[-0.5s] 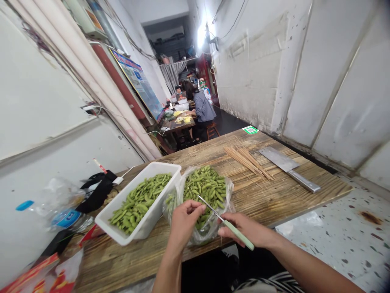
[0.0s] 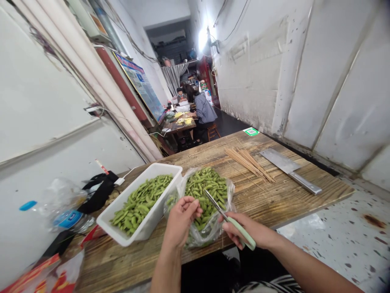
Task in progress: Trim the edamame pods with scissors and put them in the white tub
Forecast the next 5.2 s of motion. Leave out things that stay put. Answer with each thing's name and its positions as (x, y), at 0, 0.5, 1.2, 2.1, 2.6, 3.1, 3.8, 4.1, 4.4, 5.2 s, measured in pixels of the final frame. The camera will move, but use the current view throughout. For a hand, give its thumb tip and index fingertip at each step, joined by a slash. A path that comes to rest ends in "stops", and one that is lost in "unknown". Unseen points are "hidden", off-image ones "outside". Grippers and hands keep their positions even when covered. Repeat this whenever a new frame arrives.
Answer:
green edamame pod: (196, 205) (205, 208) hidden hidden hidden hidden hidden hidden hidden hidden
green edamame pod: hidden hidden hidden (201, 202) (203, 204) (203, 203) (208, 204) (208, 206) hidden hidden
left hand: (201, 201)/(197, 202) (207, 203)/(202, 209) (171, 197)/(168, 199) (205, 202)/(206, 199) (207, 205)/(207, 204) (204, 201)/(200, 203) (207, 201)/(203, 205) (210, 202)/(206, 207) (160, 197)/(157, 195) (201, 199)/(202, 197)

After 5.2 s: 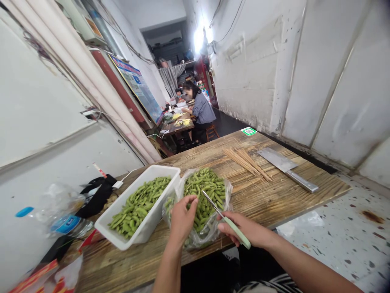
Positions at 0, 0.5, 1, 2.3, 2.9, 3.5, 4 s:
green edamame pod: (192, 201) (202, 203) (196, 201) hidden hidden hidden hidden
left hand: (199, 200)/(200, 199) (207, 205)/(207, 208) (196, 197)/(193, 200) (191, 202)/(193, 203) (203, 199)/(204, 199) (203, 203)/(201, 203) (197, 197)/(193, 200)

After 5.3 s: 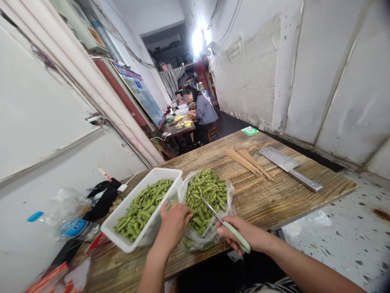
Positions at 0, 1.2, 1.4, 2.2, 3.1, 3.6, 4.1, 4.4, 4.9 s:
left hand: (188, 214)/(193, 216) (200, 205)/(199, 205) (198, 203)/(195, 204) (157, 202)/(151, 195) (201, 204)/(202, 205) (199, 207)/(201, 211) (198, 210)/(200, 208) (197, 205)/(195, 202) (198, 203)/(195, 207)
right hand: (216, 231)/(220, 234) (213, 228)/(217, 231) (214, 228)/(214, 232) (213, 230)/(217, 233) (216, 232)/(219, 231) (217, 238)/(219, 225) (216, 235)/(223, 232) (216, 228)/(215, 229) (215, 233)/(214, 232)

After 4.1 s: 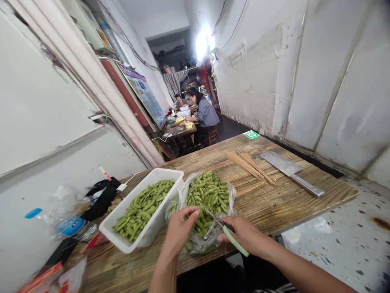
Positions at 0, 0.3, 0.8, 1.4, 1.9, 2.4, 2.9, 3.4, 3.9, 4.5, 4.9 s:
green-handled scissors: (224, 226) (225, 224) (225, 227) (223, 225) (224, 226) (226, 220) (235, 215) (229, 224) (223, 226) stops
left hand: (200, 211)/(201, 209) (199, 206)/(197, 203) (201, 205)/(197, 208) (203, 206)/(200, 210) (202, 207)/(199, 211) (166, 206)/(160, 207) (209, 195)/(214, 190) (199, 197)/(195, 195) (200, 201)/(197, 201) (197, 200)/(198, 199) (203, 204)/(198, 202)
right hand: (218, 238)/(224, 235) (218, 231)/(217, 232) (218, 235)/(216, 235) (216, 231)/(214, 232) (216, 232)/(215, 234) (219, 225)/(220, 228) (227, 218)/(227, 222) (222, 230)/(222, 234) (215, 232)/(217, 236) (215, 230)/(220, 234) (217, 235)/(217, 231)

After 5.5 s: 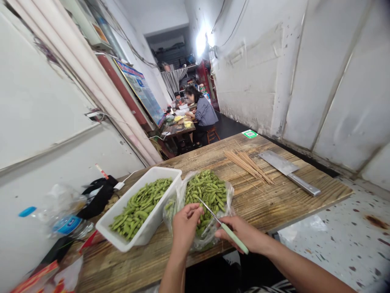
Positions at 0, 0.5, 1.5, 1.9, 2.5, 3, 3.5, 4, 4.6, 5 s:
green-handled scissors: (222, 225) (233, 213) (226, 220) (225, 221) (225, 218) (232, 216) (225, 219) (220, 220) stops
green edamame pod: hidden hidden hidden hidden hidden hidden (196, 193) (196, 198) (199, 200) (199, 202)
left hand: (203, 207)/(202, 205) (214, 202)/(212, 198) (208, 203)/(206, 204) (205, 202)/(203, 203) (166, 196)/(163, 196) (201, 189)/(201, 194) (197, 190)/(195, 192) (197, 197)/(194, 199) (201, 199)/(200, 203) (203, 199)/(200, 204)
right hand: (213, 235)/(219, 235) (225, 218)/(226, 219) (218, 231)/(223, 230) (219, 229)/(219, 230) (217, 223)/(221, 228) (224, 218)/(224, 222) (219, 222)/(220, 229) (213, 225)/(212, 227) (209, 220)/(215, 230) (210, 222)/(217, 229)

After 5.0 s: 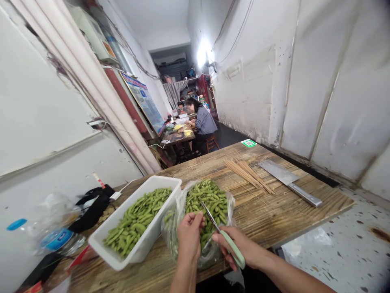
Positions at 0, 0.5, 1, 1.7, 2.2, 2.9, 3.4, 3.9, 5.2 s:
green-handled scissors: (221, 232) (225, 232) (223, 232) (235, 223) (243, 213) (251, 202) (249, 199) (250, 201) (246, 201)
left hand: (204, 210)/(201, 215) (205, 213)/(203, 211) (204, 217)/(205, 217) (169, 219)/(173, 216) (143, 213)/(142, 209) (147, 219)/(152, 225) (148, 219)/(151, 225) stops
right hand: (212, 235)/(219, 243) (218, 240)/(217, 239) (215, 241)/(220, 243) (227, 227)/(228, 231) unknown

